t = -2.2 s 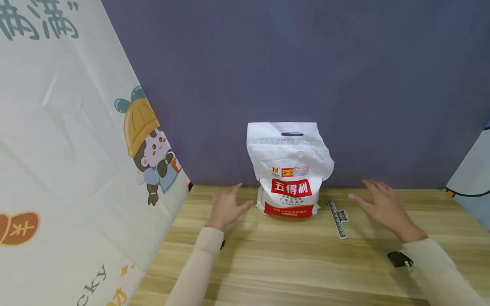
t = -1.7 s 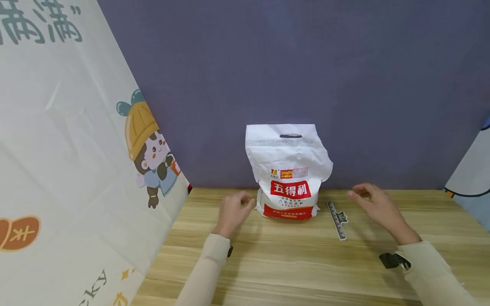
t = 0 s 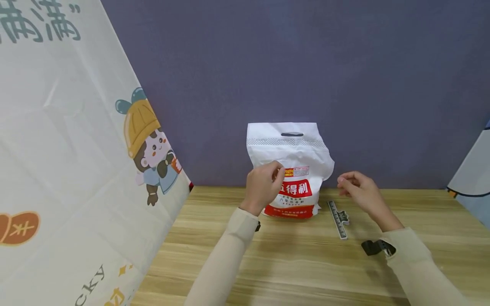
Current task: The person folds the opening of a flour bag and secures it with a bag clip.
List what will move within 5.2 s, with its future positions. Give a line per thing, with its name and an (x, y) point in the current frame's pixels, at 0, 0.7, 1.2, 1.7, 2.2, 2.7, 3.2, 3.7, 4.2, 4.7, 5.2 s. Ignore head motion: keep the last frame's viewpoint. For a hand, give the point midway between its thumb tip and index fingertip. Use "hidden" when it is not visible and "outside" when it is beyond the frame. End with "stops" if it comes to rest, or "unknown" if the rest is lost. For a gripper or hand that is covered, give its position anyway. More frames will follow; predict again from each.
left hand: (286, 171) (300, 159) (303, 146) (302, 128) (306, 128) stops
right hand: (343, 179) (341, 173) (340, 173) (338, 171) (336, 172) (334, 169) (331, 173) stops

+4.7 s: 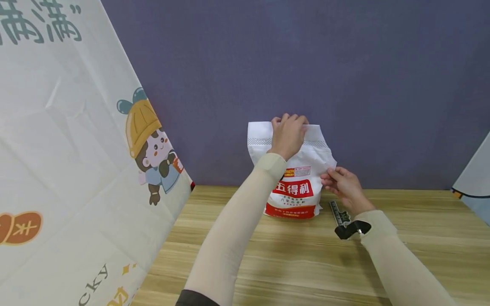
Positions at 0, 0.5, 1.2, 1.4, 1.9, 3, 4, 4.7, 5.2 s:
left hand: (311, 125) (310, 125) (310, 126) (310, 126) (310, 125) (309, 128) (304, 131) (308, 134) (311, 142)

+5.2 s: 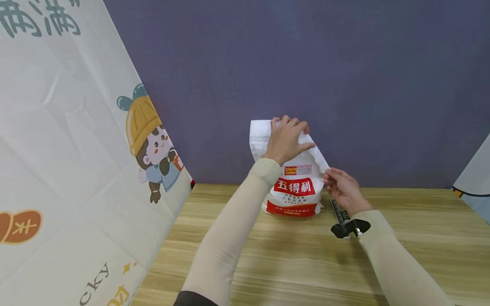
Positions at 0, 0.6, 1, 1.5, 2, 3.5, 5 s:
left hand: (314, 139) (312, 138) (310, 135) stops
right hand: (332, 170) (332, 170) (333, 170) (329, 160) (320, 152) (333, 168) (347, 182)

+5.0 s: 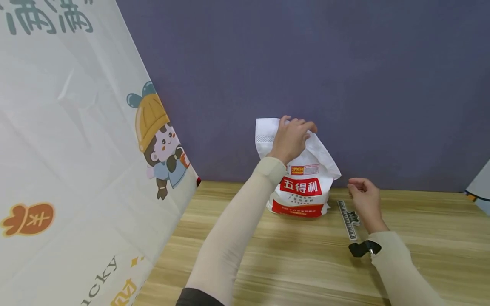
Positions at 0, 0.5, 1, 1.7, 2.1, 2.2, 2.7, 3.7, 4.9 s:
wide metal bag clip: (348, 219) (348, 219) (348, 219) (350, 220) (355, 223) (355, 222) (358, 215) (358, 199) (354, 190)
right hand: (354, 183) (361, 201) (359, 214) (362, 222) (362, 215) (363, 214) (367, 210) (370, 198) (368, 190)

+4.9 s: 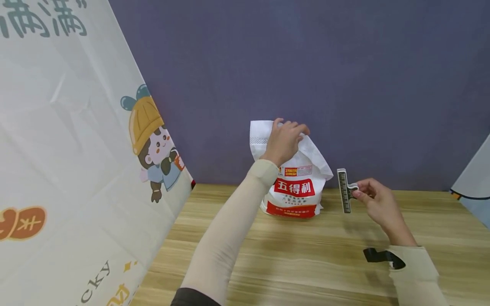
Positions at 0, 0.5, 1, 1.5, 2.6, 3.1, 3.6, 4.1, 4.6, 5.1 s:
wide metal bag clip: (345, 190) (342, 184) (338, 172) (332, 159) (326, 154) (322, 156) (321, 157) stops
right hand: (359, 190) (355, 183) (353, 170) (348, 157) (339, 150) (333, 151) (331, 152) stops

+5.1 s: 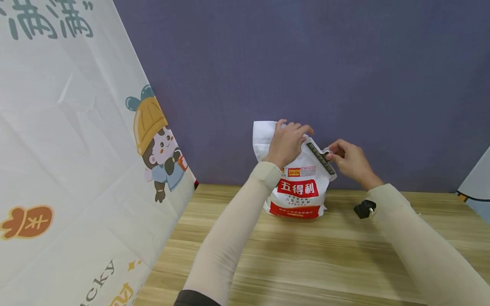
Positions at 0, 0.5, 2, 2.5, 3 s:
left hand: (312, 136) (312, 136) (308, 127) (301, 149) unknown
right hand: (332, 154) (332, 153) (343, 187) (340, 196) unknown

